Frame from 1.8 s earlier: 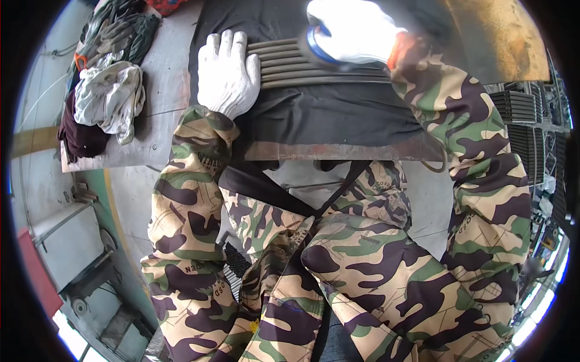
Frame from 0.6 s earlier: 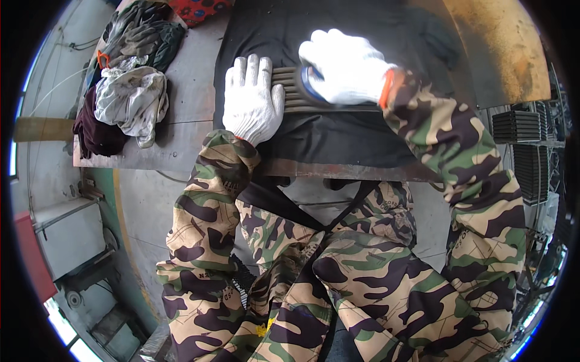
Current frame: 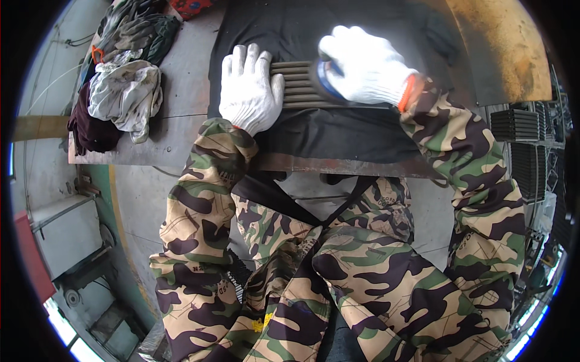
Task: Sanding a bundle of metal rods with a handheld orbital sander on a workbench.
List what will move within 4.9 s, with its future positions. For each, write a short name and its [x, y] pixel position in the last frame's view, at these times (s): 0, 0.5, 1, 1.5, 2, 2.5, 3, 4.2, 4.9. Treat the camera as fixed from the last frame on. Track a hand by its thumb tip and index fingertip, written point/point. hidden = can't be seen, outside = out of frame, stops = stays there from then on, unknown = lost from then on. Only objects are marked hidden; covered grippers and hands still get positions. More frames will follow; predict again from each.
blue and orange orbital sander: [338, 78] [348, 61] [386, 79] [351, 80] [321, 66] [336, 71] [392, 82] [376, 78] [337, 78]
bundle of gray metal rods: [306, 85] [317, 90] [330, 86] [315, 90] [314, 93] [318, 92] [327, 81] [322, 94] [309, 88]
left hand: [278, 76]/[268, 52] [277, 83]/[266, 55] [267, 77]/[257, 52] [269, 83]/[258, 57] [277, 85]/[264, 58] [272, 80]/[262, 55] [265, 65]/[254, 42] [273, 94]/[258, 64] [280, 82]/[264, 54]
right hand: [331, 60]/[329, 50] [339, 46]/[336, 36] [384, 65]/[380, 52] [349, 64]/[344, 50] [311, 53]/[309, 41] [326, 59]/[320, 45] [389, 73]/[387, 63] [369, 71]/[368, 61] [329, 61]/[327, 51]

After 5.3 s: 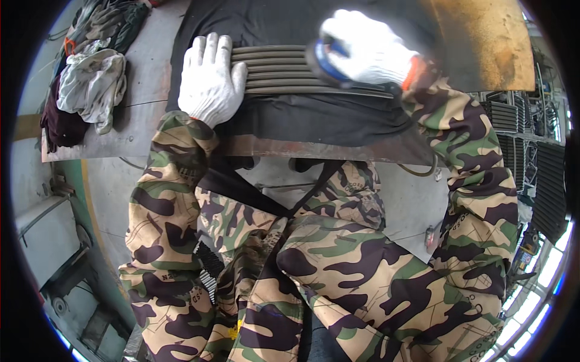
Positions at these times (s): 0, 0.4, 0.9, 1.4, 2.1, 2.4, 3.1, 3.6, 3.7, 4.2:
blue and orange orbital sander: [335, 61] [365, 72] [360, 71] [313, 80] [290, 67] [284, 69] [276, 66] [307, 71] [311, 54] [341, 62]
bundle of gray metal rods: [290, 71] [292, 73] [285, 73] [275, 70] [264, 71] [260, 72] [260, 79] [272, 74] [277, 74] [283, 73]
left hand: [237, 62]/[226, 35] [218, 63]/[210, 38] [221, 69]/[211, 42] [233, 62]/[220, 36] [242, 60]/[226, 35] [242, 62]/[227, 36] [237, 76]/[223, 47] [234, 68]/[222, 41] [233, 71]/[221, 44] [227, 65]/[217, 38]
right hand: [330, 50]/[326, 37] [365, 65]/[361, 53] [358, 66]/[354, 52] [309, 72]/[305, 58] [283, 57]/[283, 47] [277, 57]/[275, 45] [266, 54]/[263, 40] [301, 53]/[297, 41] [302, 44]/[301, 34] [336, 49]/[334, 37]

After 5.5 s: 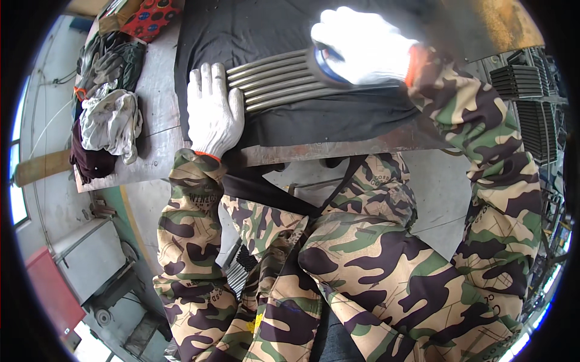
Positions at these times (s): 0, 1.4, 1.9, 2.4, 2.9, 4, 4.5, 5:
blue and orange orbital sander: [337, 62] [278, 58] [297, 59] [271, 82] [308, 22] [426, 15] stops
bundle of gray metal rods: [288, 79] [284, 84] [283, 81] [272, 92] [296, 82] [292, 87] [294, 70] [286, 84]
left hand: [233, 90]/[218, 66] [243, 87]/[224, 64] [242, 84]/[225, 63] [243, 89]/[225, 65] [237, 86]/[221, 63] [234, 105]/[209, 77] [260, 104]/[239, 56] [268, 114]/[238, 87]
right hand: [329, 53]/[321, 40] [275, 46]/[276, 35] [290, 41]/[294, 30] [268, 61]/[268, 51] [310, 11]/outside [362, 35]/[366, 7] [331, 91]/[322, 44] [323, 99]/[318, 67]

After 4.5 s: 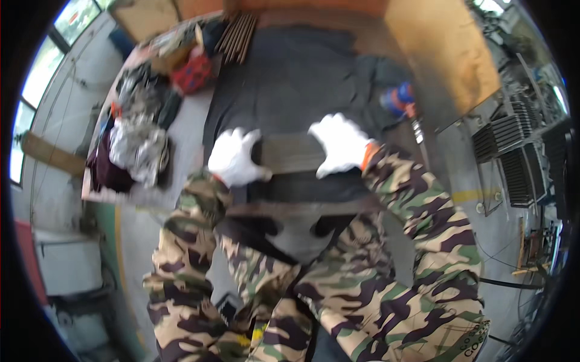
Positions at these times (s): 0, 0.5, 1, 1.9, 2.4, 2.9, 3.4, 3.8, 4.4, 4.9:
bundle of gray metal rods: [290, 154] [283, 165] [274, 171] [280, 171] [285, 175] [341, 76] [396, 99] [402, 104] [407, 112] [409, 95]
large black cloth: [290, 101] [290, 101] [290, 101] [290, 101] [290, 101] [290, 101] [283, 128] [283, 131] [282, 131] [281, 126]
left hand: [262, 178]/[251, 138] [267, 188]/[246, 162] [261, 183]/[252, 164] [251, 184]/[251, 172] [258, 193]/[255, 172] [293, 151]/[306, 132] [237, 217]/[240, 207] [291, 216]/[296, 189] [231, 212]/[213, 176] [259, 195]/[243, 145]
right hand: [317, 172]/[312, 134] [311, 179]/[308, 153] [309, 172]/[305, 160] [314, 172]/[306, 157] [316, 175]/[305, 158] [340, 117]/[338, 99] [370, 121]/[374, 109] [376, 123]/[383, 103] [379, 129]/[386, 116] [380, 107]/[384, 84]

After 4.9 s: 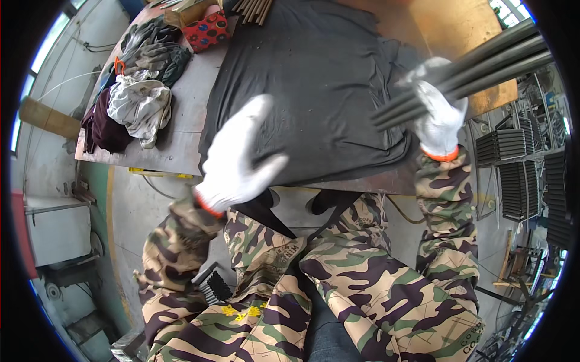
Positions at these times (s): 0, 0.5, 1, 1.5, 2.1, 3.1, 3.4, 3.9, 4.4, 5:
blue and orange orbital sander: [420, 86] [420, 86] [420, 86] [420, 86] [420, 86] [420, 86] [420, 86] [420, 86] [420, 88] [434, 78]
bundle of gray metal rods: [453, 81] [318, 100] [299, 110] [294, 112] [294, 115] [295, 115] [292, 113] [307, 111] stops
left hand: [273, 154]/[264, 96] [248, 127]/[243, 115] [225, 126]/[225, 114] [252, 136]/[241, 94] [264, 132]/[242, 90] [265, 114]/[246, 82] [260, 138]/[247, 91] [254, 137]/[241, 92] [258, 121]/[247, 82] [261, 112]/[250, 84]
right hand: [422, 85]/[430, 63] [304, 89]/[299, 88] [310, 127]/[310, 101] [337, 124]/[337, 87] [337, 129]/[339, 85] [335, 116]/[335, 80] [336, 126]/[334, 87] [366, 90]/[357, 75] [414, 76]/[423, 65] [435, 74]/[440, 62]

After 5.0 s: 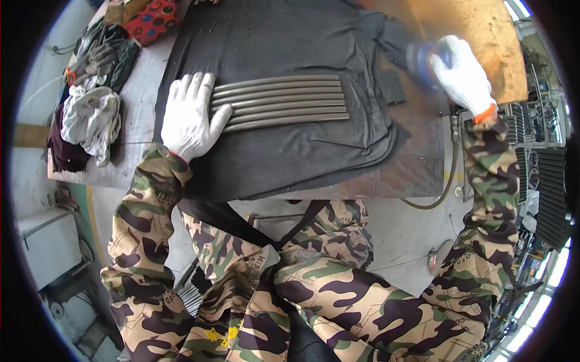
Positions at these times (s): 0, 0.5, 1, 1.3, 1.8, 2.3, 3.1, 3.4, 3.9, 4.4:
blue and orange orbital sander: [430, 62] [330, 93] [334, 95] [325, 88] [323, 90] [309, 88] [272, 90] [260, 95] [290, 98] [319, 101]
bundle of gray metal rods: [270, 101] [266, 100] [270, 98] [267, 97] [265, 101] [263, 105] [256, 101] [252, 100] [257, 107] [268, 102]
left hand: [222, 105]/[208, 74] [236, 97]/[218, 68] [240, 95]/[219, 66] [232, 95]/[213, 66] [232, 102]/[212, 73] [236, 103]/[215, 79] [232, 90]/[217, 66] [227, 89]/[215, 67] [231, 100]/[218, 78] [230, 91]/[212, 69]
right hand: [431, 57]/[438, 44] [335, 82]/[338, 61] [336, 78]/[340, 65] [328, 72]/[332, 60] [323, 76]/[328, 62] [309, 75]/[310, 63] [275, 74]/[278, 63] [264, 76]/[268, 64] [296, 76]/[303, 63] [322, 84]/[329, 70]

